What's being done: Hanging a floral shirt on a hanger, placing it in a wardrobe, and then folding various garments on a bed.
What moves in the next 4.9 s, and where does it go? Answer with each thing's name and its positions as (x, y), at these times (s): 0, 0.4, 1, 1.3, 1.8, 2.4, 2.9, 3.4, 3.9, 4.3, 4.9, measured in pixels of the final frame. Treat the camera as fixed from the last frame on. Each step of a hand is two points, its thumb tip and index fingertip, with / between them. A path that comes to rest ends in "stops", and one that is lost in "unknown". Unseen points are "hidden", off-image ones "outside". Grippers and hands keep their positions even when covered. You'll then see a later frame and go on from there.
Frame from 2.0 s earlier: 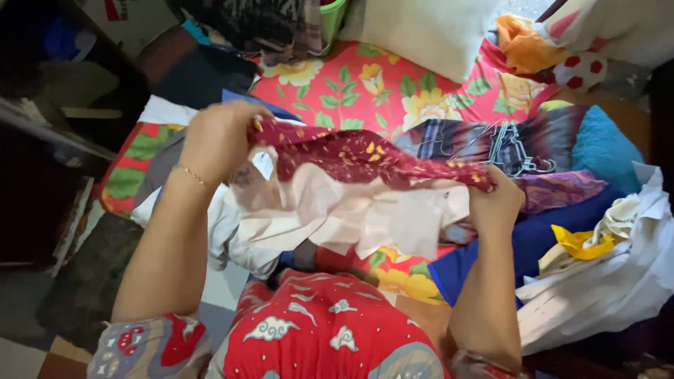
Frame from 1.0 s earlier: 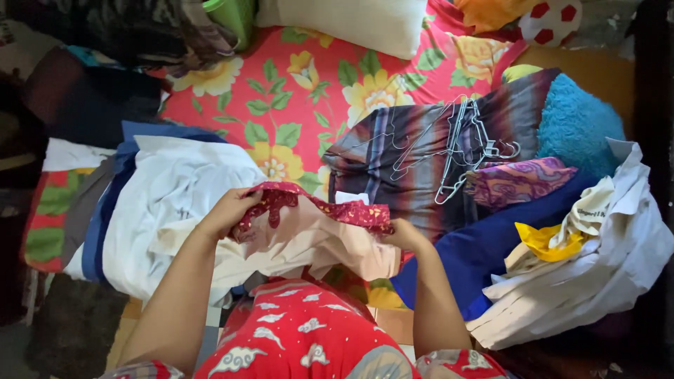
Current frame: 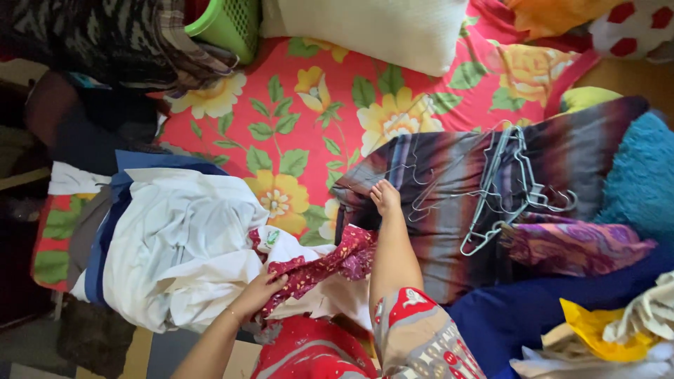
cream and maroon floral shirt: (321, 274) (312, 272) (323, 274) (313, 290) (264, 326) (239, 370) outside outside outside outside outside
thin wire hanger: (390, 171) (382, 174) (401, 182) (411, 221) outside outside outside outside outside outside outside
left hand: (286, 277)/(290, 278) (283, 273)/(288, 283) (279, 266)/(286, 276) (257, 257)/(273, 261) (187, 266)/(227, 257) (179, 322)/(227, 308) outside outside outside outside outside
right hand: (381, 179)/(380, 177) (379, 170)/(377, 175) (406, 196)/(402, 194) (423, 224)/(421, 216) (456, 353)/(439, 327) outside/(358, 375) outside (301, 355)/(285, 328) (239, 342)/(234, 325) (307, 343)/(294, 320) (325, 354)/(338, 339)

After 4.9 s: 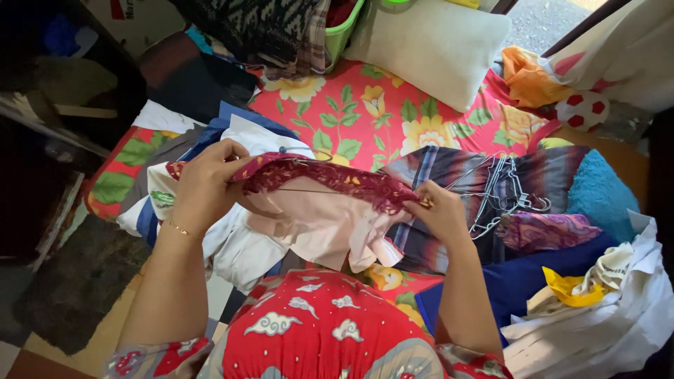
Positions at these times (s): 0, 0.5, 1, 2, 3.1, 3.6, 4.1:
cream and maroon floral shirt: (326, 205) (341, 200) (353, 194) (330, 202) (350, 188) (357, 169) (374, 146)
thin wire hanger: (314, 174) (336, 168) (353, 170) (352, 174) (459, 132) (463, 100) (482, 82)
left hand: (244, 183)/(263, 163) (279, 187)/(289, 173) (298, 192)/(305, 178) (309, 174)/(318, 147) (255, 153)/(249, 138) (316, 188)/(313, 180) (378, 244)/(381, 215)
right hand: (403, 207)/(417, 193) (419, 186)/(425, 174) (342, 229)/(340, 206) (369, 160)/(363, 153) (484, 122)/(472, 123) (491, 67)/(481, 69) (514, 18)/(506, 50)

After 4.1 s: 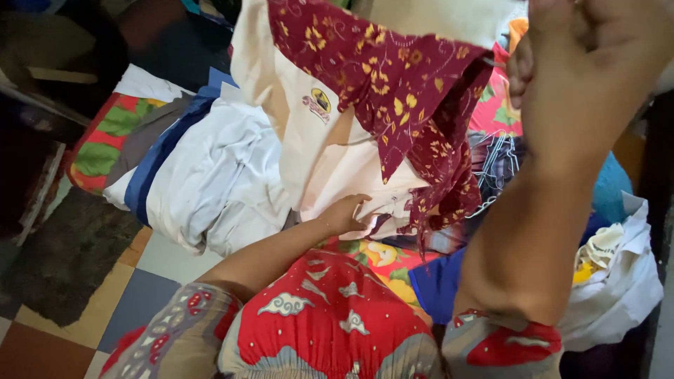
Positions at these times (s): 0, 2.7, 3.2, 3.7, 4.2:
cream and maroon floral shirt: (369, 126) (442, 121) (433, 131) (410, 127) (363, 162)
thin wire hanger: (495, 61) hidden hidden (620, 79) (498, 106)
left hand: (366, 227)/(370, 198) (362, 164)/(359, 148) (299, 142)/(309, 136) (222, 160)/(239, 146) (202, 198)/(205, 193)

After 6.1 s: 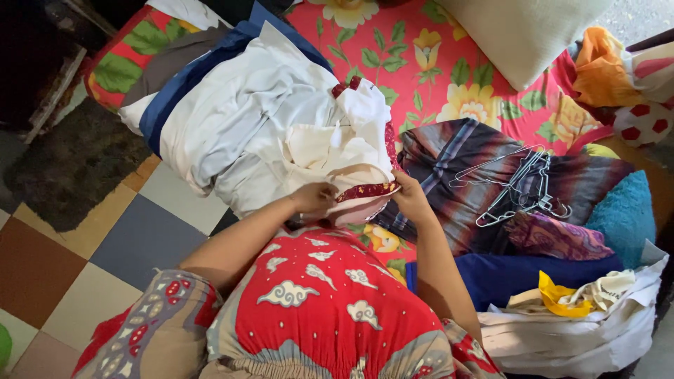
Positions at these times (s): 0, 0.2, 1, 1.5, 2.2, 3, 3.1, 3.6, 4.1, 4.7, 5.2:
cream and maroon floral shirt: (345, 153) (345, 153) (352, 159) (352, 163) (348, 169) (347, 160) (347, 160) (343, 161) (342, 158) stops
left hand: (335, 204)/(336, 196) (344, 219)/(348, 205) (312, 191)/(312, 183) (295, 171)/(291, 162) (322, 204)/(327, 204) (326, 177)/(333, 178) (326, 179)/(334, 180) (333, 190)/(342, 192) (339, 200)/(347, 202) (347, 221)/(352, 216) (346, 218)/(350, 213)
right hand: (385, 192)/(380, 178) (388, 191)/(382, 177) (402, 184)/(401, 173) (416, 180)/(419, 168) (403, 198)/(398, 181) (364, 233)/(365, 223) (359, 233)/(359, 223) (353, 228)/(352, 219) (351, 230)/(347, 223) (351, 193)/(352, 177) (356, 194)/(356, 184)

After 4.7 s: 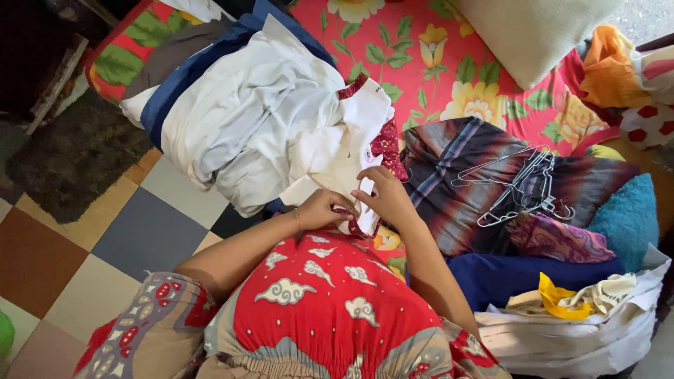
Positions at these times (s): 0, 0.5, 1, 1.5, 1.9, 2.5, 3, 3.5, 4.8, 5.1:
left hand: (349, 220)/(355, 215) (349, 217)/(353, 212) (347, 206)/(354, 199) (343, 202)/(349, 189) (342, 205)/(339, 190) (343, 208)/(340, 196) (337, 208)/(330, 199) (337, 210)/(334, 196) (328, 188)/(334, 192) (328, 187)/(333, 194)
right hand: (355, 192)/(357, 176) (360, 193)/(360, 183) (377, 181)/(382, 177) (365, 200)/(366, 190) (360, 203)/(359, 190) (354, 201)/(354, 188) (347, 195)/(351, 185) (350, 190)/(354, 177) (334, 203)/(333, 195) (342, 193)/(345, 188)

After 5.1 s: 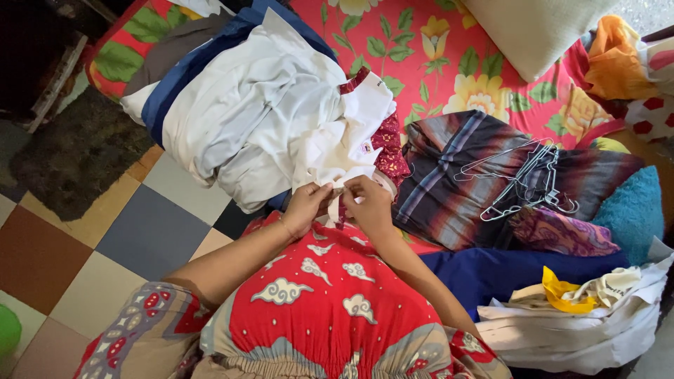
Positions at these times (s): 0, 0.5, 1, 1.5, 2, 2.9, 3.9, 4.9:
cream and maroon floral shirt: (348, 153) (347, 153) (346, 155) (341, 165) (328, 173) (325, 172) (323, 175) (318, 172)
left hand: (330, 185)/(335, 192) (337, 189)/(331, 195) (332, 194)/(326, 194) (303, 199)/(302, 195) (225, 217)/(222, 204) (171, 215)/(168, 215) (300, 214)/(302, 176) (316, 189)/(322, 175)
right hand: (344, 192)/(346, 186) (344, 190)/(349, 189) (367, 179)/(372, 178) (395, 165)/(400, 167) (410, 168)/(415, 171) (399, 177)/(404, 177) (352, 199)/(356, 198) (358, 189)/(353, 172)

